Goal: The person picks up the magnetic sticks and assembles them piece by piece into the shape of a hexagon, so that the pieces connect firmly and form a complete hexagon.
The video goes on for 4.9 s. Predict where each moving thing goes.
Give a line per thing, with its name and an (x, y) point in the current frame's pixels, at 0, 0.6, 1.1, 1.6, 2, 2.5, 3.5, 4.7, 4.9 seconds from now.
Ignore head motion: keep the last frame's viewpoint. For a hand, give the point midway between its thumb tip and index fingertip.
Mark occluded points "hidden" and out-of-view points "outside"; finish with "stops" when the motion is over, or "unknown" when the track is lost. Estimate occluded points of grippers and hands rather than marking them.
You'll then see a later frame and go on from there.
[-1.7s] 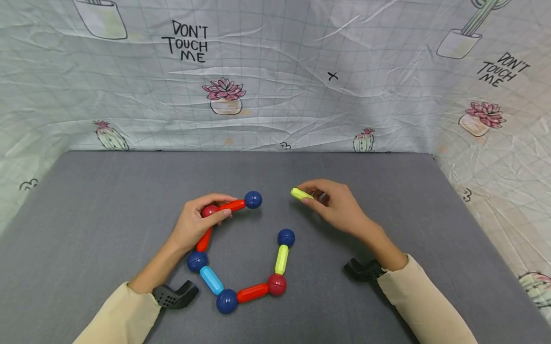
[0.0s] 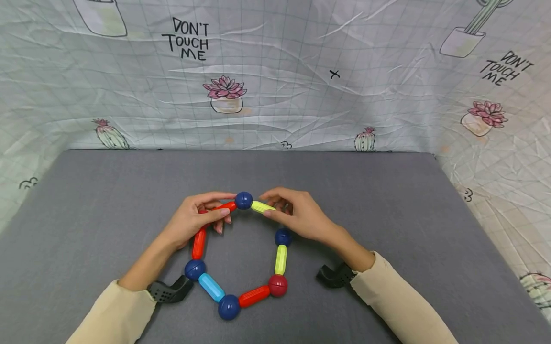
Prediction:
lime green magnetic stick: (264, 208) (264, 208) (264, 209) (265, 211) (265, 213) (267, 212) (288, 208) stops
multicolored magnetic stick-and-ball assembly: (240, 251) (240, 250) (243, 246) (242, 246) (243, 245) (243, 244) (259, 228) stops
left hand: (229, 205) (228, 204) (229, 206) (229, 206) (230, 207) (233, 206) (255, 191) (224, 218) (226, 218)
right hand: (260, 208) (274, 230) (277, 222) (274, 220) (275, 221) (275, 221) (293, 219) stops

